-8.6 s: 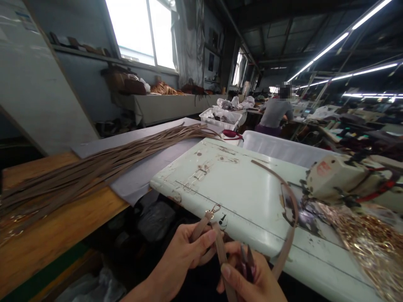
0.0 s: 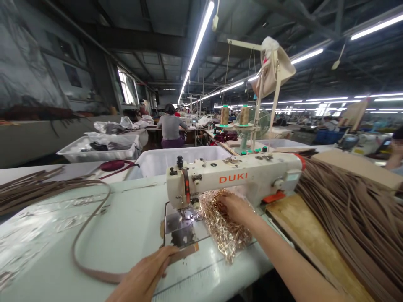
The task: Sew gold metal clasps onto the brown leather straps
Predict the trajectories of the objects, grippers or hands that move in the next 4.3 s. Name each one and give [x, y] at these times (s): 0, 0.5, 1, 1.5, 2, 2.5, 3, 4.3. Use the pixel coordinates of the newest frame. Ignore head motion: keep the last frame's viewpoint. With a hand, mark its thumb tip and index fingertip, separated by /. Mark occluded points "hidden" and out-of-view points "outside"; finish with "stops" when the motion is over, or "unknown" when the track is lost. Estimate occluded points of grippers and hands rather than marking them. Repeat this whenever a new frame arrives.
brown leather strap: [77, 238] [55, 250] [76, 256] [62, 271] [59, 273] [41, 291] [63, 274] [105, 210]
gold metal clasp: hidden hidden hidden [198, 244] [186, 259] [176, 300] [177, 296] hidden
thread snips: hidden hidden [234, 203] [216, 257] [196, 274] [206, 279] [196, 298] hidden
left hand: [165, 263]/[176, 251] [162, 262]/[179, 249] [178, 256]/[182, 264] [181, 269]/[192, 257] [177, 286]/[185, 267] outside/[177, 298] outside [180, 234]/[179, 238]
right hand: [227, 205]/[221, 203] [226, 197]/[223, 195] [221, 204]/[222, 204] [200, 250]/[196, 249] [196, 274]/[186, 262] [185, 291]/outside outside [187, 235]/[185, 234]

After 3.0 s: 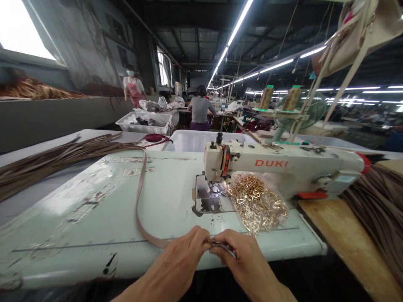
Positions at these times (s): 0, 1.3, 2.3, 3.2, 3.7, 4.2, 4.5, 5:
brown leather strap: [139, 200] [156, 167] [162, 160] [184, 147] [184, 146] [183, 148] [181, 148] [180, 147]
gold metal clasp: [211, 242] hidden hidden [211, 196] [211, 198] [209, 197] [209, 196] hidden
thread snips: [227, 248] hidden hidden hidden hidden hidden hidden [213, 210]
left hand: [201, 250]/[212, 251] [209, 202]/[208, 205] [208, 197]/[210, 199] [210, 192]/[213, 195] [208, 190]/[213, 191] [207, 188]/[211, 186] [209, 187]/[209, 191] [209, 187]/[208, 191]
right hand: [213, 248]/[213, 249] [215, 204]/[213, 203] [219, 200]/[216, 202] [221, 199]/[215, 199] [227, 192]/[224, 193] [216, 193]/[216, 188] [211, 200]/[216, 193] [213, 200]/[212, 200]

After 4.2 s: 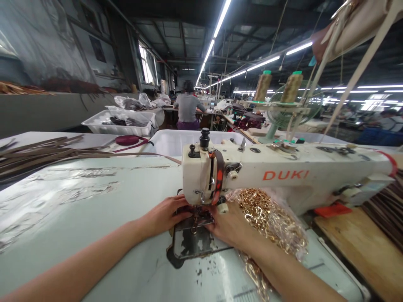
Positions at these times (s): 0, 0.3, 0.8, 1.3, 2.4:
brown leather strap: [154, 154] [149, 155] [148, 154] [147, 154] [127, 181]
left hand: [191, 213]/[198, 209] [194, 213]/[195, 218] [194, 213]/[193, 219] [195, 214]/[194, 218] [190, 216]/[195, 215]
right hand: [205, 220]/[205, 211] [198, 234]/[205, 219] [201, 235]/[200, 233] [203, 234]/[201, 238] [215, 212]/[207, 214]

